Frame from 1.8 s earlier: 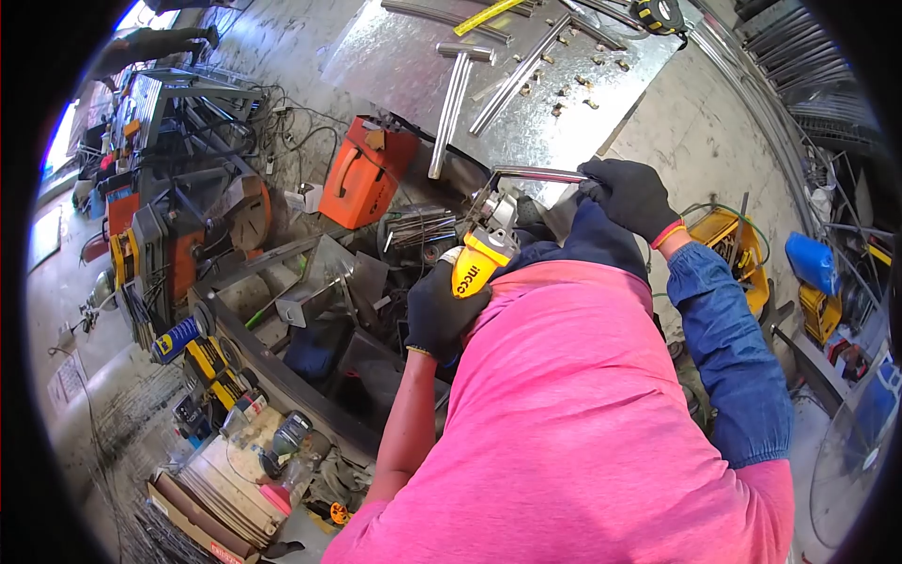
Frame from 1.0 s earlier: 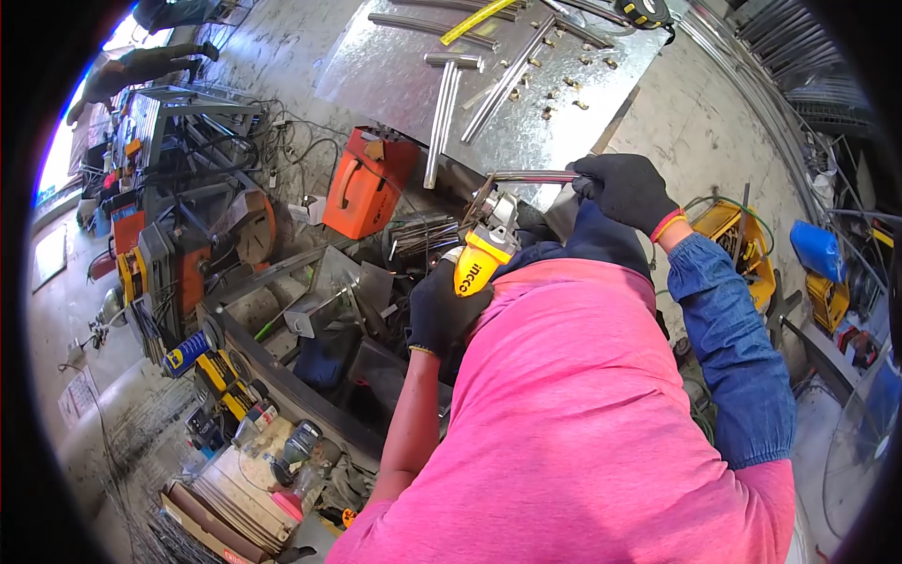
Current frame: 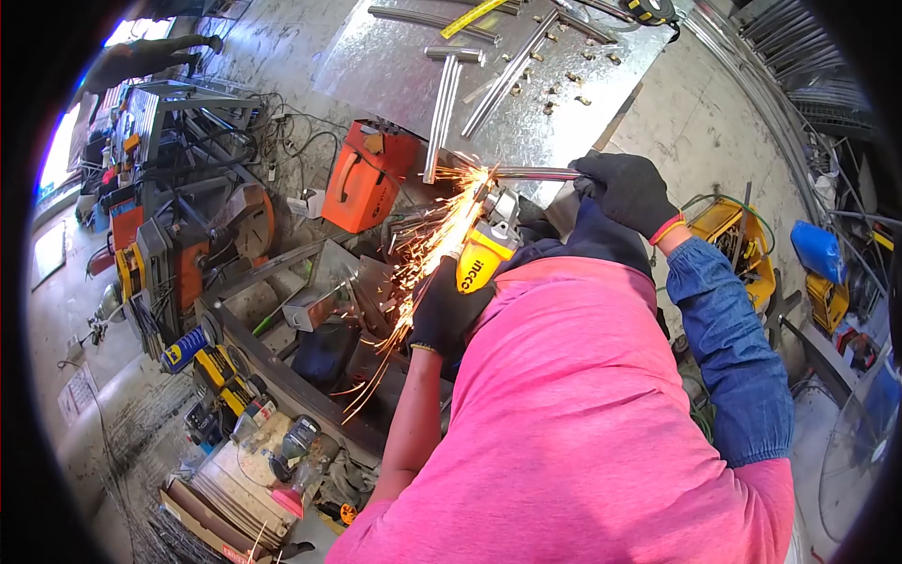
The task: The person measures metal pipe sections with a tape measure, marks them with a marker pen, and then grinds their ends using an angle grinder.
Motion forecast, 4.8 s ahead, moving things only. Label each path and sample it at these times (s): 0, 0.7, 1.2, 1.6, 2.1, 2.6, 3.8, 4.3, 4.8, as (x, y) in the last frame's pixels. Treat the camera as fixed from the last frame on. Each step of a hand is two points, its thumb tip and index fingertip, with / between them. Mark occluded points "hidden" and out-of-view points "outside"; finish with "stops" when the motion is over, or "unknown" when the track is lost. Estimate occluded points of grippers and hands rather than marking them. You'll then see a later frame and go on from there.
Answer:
yellow angle grinder: (485, 248) (486, 246) (486, 246) (486, 245) (487, 245) (488, 244) (488, 243) (470, 247) (448, 265)
left hand: (494, 287)/(461, 274) (496, 285)/(463, 266) (496, 286)/(464, 264) (497, 282)/(463, 266) (497, 284)/(463, 267) (495, 281)/(465, 250) (497, 282)/(465, 267) (487, 280)/(458, 250) (473, 292)/(443, 270)

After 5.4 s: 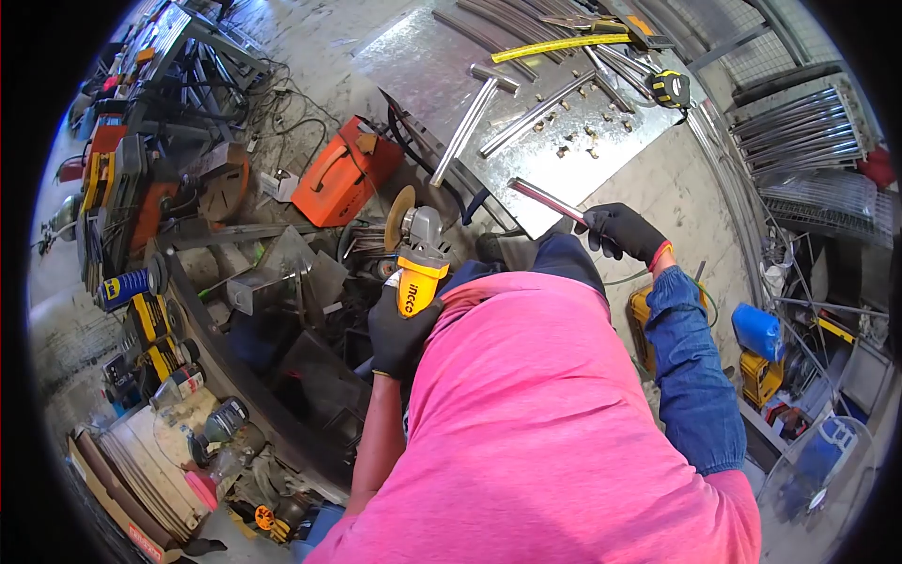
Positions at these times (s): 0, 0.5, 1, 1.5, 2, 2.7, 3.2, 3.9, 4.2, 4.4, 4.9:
yellow angle grinder: (419, 269) (415, 271) (432, 269) (459, 269) (465, 264) stops
short steel pipe section: (557, 206) (563, 208) (546, 213) (539, 213) stops
left hand: (438, 299)/(410, 275) (434, 300)/(405, 277) (442, 304)/(413, 272) (465, 305)/(440, 267) (468, 299)/(444, 264) (469, 299)/(446, 264) (469, 297)/(445, 264) (464, 297)/(443, 266) stops
right hand: (586, 215)/(580, 229) (588, 215)/(586, 236) (569, 216)/(570, 237) (564, 216)/(568, 238) (565, 215)/(570, 237) (563, 216)/(562, 236) (565, 216)/(565, 236) (570, 217)/(568, 233) stops

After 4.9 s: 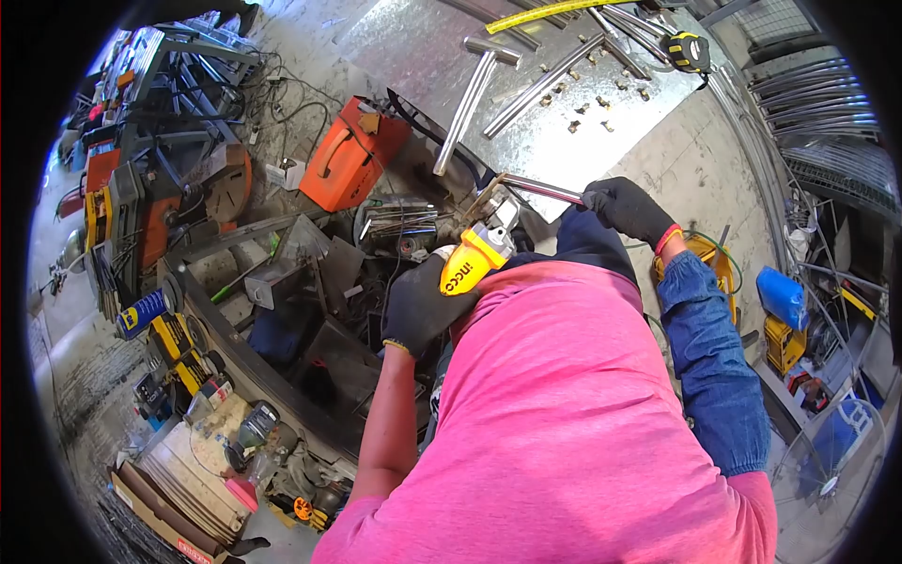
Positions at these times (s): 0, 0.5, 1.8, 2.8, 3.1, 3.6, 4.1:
yellow angle grinder: (475, 252) (443, 258) (461, 254) (471, 236) stops
short steel pipe section: (551, 192) (562, 182) (520, 225) stops
left hand: (477, 290)/(452, 254) (462, 295)/(434, 263) (470, 290)/(445, 252) (472, 274)/(449, 233) stops
right hand: (590, 201)/(585, 205) (604, 203)/(598, 183) (530, 236)/(510, 239) (515, 245)/(504, 237) (518, 242)/(508, 234) (520, 238)/(508, 234) (520, 240)/(510, 225)

